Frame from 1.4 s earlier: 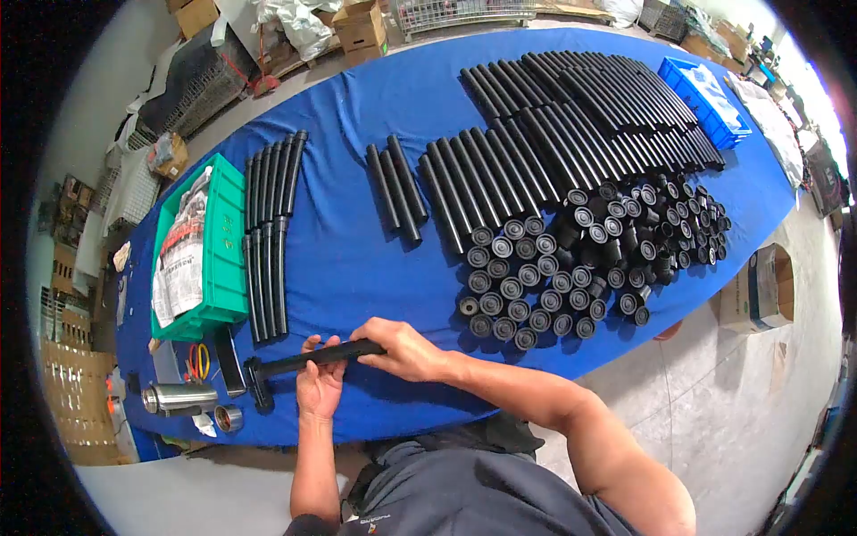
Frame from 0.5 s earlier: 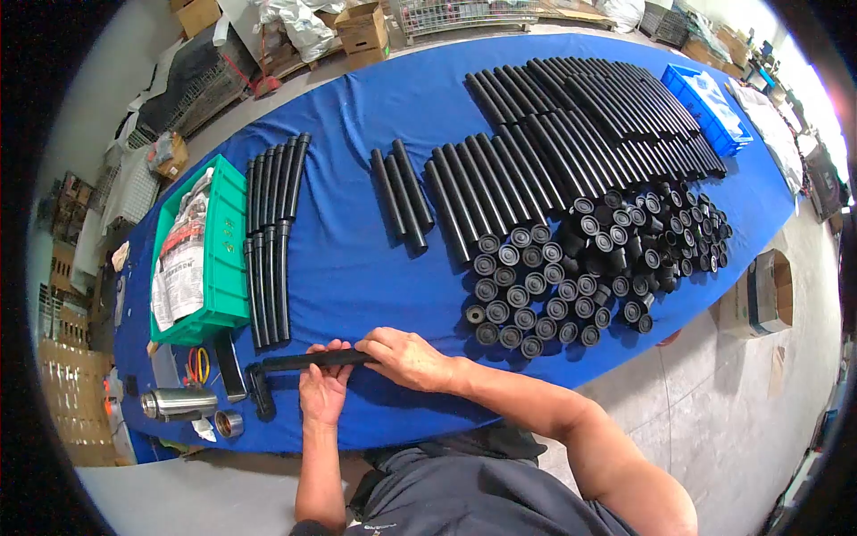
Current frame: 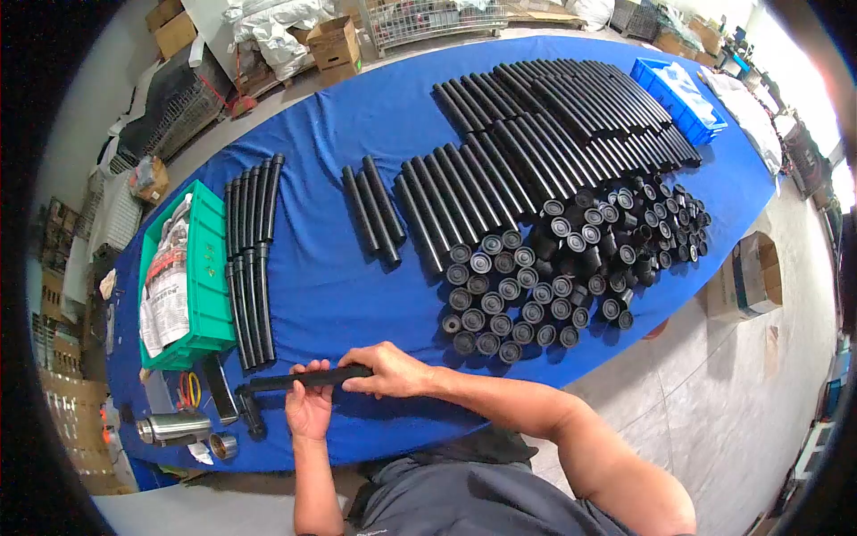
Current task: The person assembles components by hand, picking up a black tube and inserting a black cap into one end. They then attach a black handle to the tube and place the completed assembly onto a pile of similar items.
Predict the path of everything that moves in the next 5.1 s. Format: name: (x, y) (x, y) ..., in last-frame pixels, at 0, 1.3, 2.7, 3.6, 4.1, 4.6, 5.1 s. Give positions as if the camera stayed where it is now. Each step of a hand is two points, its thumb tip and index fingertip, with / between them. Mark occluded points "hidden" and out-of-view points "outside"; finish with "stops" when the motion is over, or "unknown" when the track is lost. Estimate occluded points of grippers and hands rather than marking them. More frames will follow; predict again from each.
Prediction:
right hand: (358, 394)/(346, 373) (353, 378)/(346, 358) stops

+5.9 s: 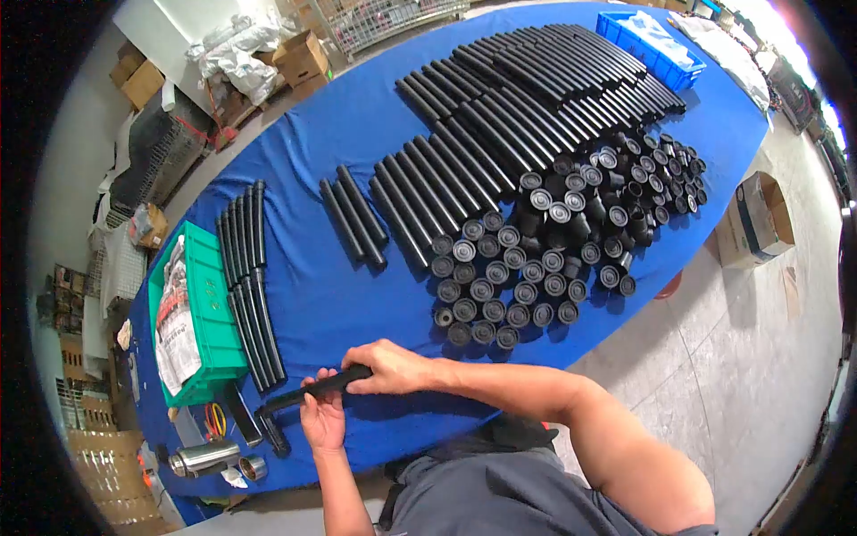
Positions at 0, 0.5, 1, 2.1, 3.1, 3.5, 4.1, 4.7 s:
black tube with end cap: (316, 389) (319, 385) (317, 387) (282, 345) (274, 314) stops
pair of round black caps: (454, 314) (454, 314) (454, 314) (454, 314) (454, 314) (454, 314) (456, 334) (458, 315)
left hand: (306, 396)/(308, 379) (304, 394)/(308, 375) (308, 396)/(309, 377) (288, 372)/(273, 358) (282, 315)/(266, 312) (348, 293)/(340, 281) (462, 355)/(476, 310) (460, 351)/(478, 310)
right hand: (355, 387)/(350, 369) (357, 389)/(350, 369) (358, 384)/(347, 363) (342, 371)/(342, 333) (346, 385)/(338, 363) (380, 433)/(383, 427) stops

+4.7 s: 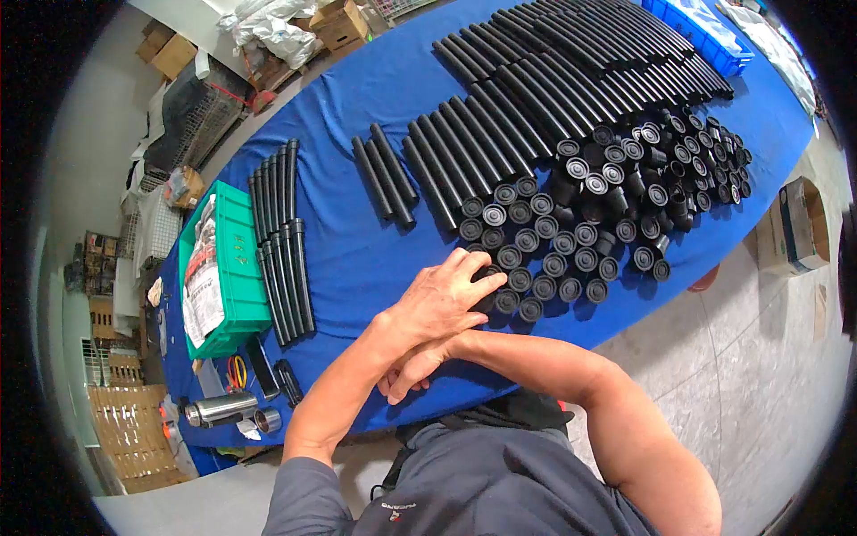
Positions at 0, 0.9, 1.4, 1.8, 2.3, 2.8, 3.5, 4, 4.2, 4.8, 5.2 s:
round black cap: hidden hidden (458, 305) (365, 270) (362, 263) (370, 268) (370, 268) (370, 268) (371, 268) (342, 330) (344, 331)
pair of round black caps: (482, 281) (484, 285) (462, 280) (363, 258) stops
left hand: (480, 318)/(502, 278) (473, 317)/(487, 297) (454, 320)/(465, 296) (370, 280)/(366, 255) (383, 267)/(369, 238) (492, 254)/(493, 241) (403, 227)/(408, 216) (371, 289)/(357, 262) (377, 285)/(372, 260) (356, 330)/(325, 298) (325, 288)/(309, 266)

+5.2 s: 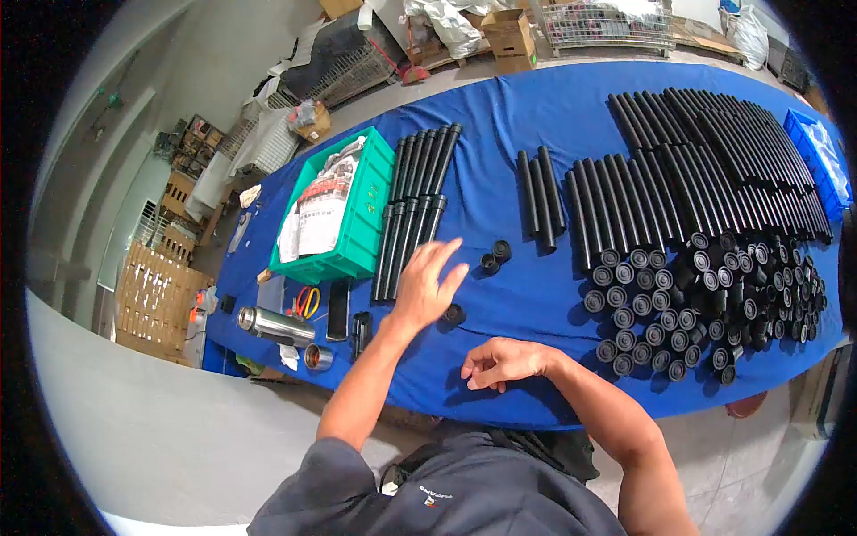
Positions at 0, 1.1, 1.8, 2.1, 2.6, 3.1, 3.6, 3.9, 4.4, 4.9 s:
black plastic tube: (529, 193) (495, 182) (418, 329) (450, 307) (464, 299) (441, 335) (464, 342) (465, 342) (463, 342) (445, 336)
round black cap: (455, 315) (455, 315) (455, 315) (455, 315) (488, 311) (507, 305) (519, 291) stops
left hand: (465, 268)/(458, 242) (503, 181)/(504, 178) (421, 339)/(411, 324) (461, 320)/(446, 300) (489, 315)/(481, 292) (462, 346)/(449, 336) (473, 350)/(461, 334) (462, 356)/(459, 341) (458, 359)/(453, 344) (444, 345)/(449, 352)
right hand: (470, 387)/(468, 382) (472, 384)/(469, 379) (472, 359)/(474, 358) (484, 327)/(483, 319) (496, 321)/(490, 294) (503, 304)/(508, 268) (472, 354)/(461, 330) (473, 358)/(460, 336) (474, 352)/(465, 335) (478, 351)/(464, 330)

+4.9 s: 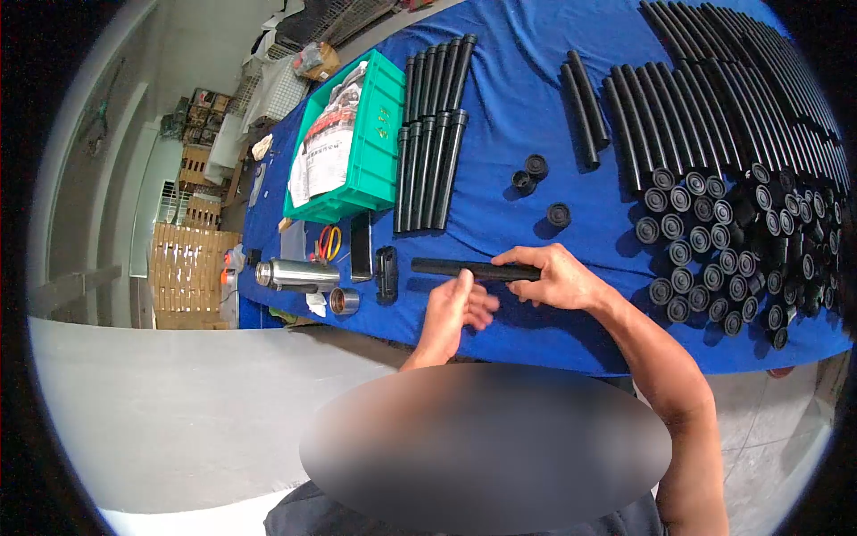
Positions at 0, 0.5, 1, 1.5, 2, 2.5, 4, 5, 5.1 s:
black plastic tube: (475, 271) (491, 274) (487, 278) (489, 267) (450, 257) (450, 256) (460, 255) (468, 257) (468, 256)
round black cap: (558, 214) (558, 214) (558, 214) (558, 214) (560, 211) (532, 241) (533, 251) (527, 258) (527, 257)
left hand: (474, 280)/(482, 288) (492, 289)/(483, 260) (493, 295)/(485, 268) (468, 285)/(463, 273) (473, 258)/(479, 242) (476, 256)/(474, 237) (473, 262)/(487, 240) (453, 260)/(464, 242) (456, 259)/(465, 242)
right hand: (514, 289)/(497, 263) (515, 289)/(491, 260) (508, 297)/(488, 270) (513, 281)/(505, 252) (536, 228)/(543, 187) (522, 255)/(520, 230) (516, 267)/(516, 242) (519, 272)/(522, 250) (516, 271)/(521, 250)

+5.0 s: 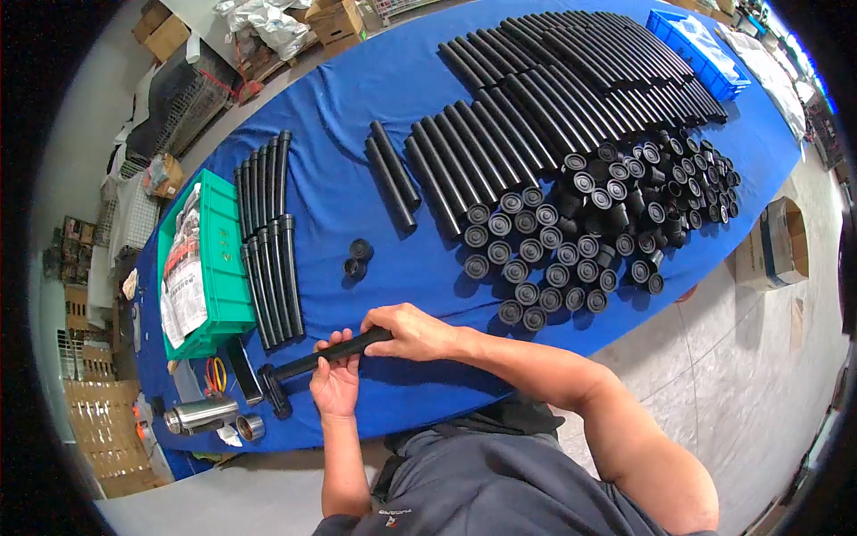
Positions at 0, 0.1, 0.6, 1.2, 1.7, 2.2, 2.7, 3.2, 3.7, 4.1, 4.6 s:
right hand: (376, 351)/(371, 331) (373, 351)/(370, 331) (375, 355)/(369, 333) (376, 352)/(369, 331) (372, 359)/(364, 337) (372, 356)/(364, 335) (372, 354)/(363, 335) (373, 354)/(361, 336) (366, 354)/(352, 335) (372, 357)/(356, 333) (376, 357)/(365, 337)

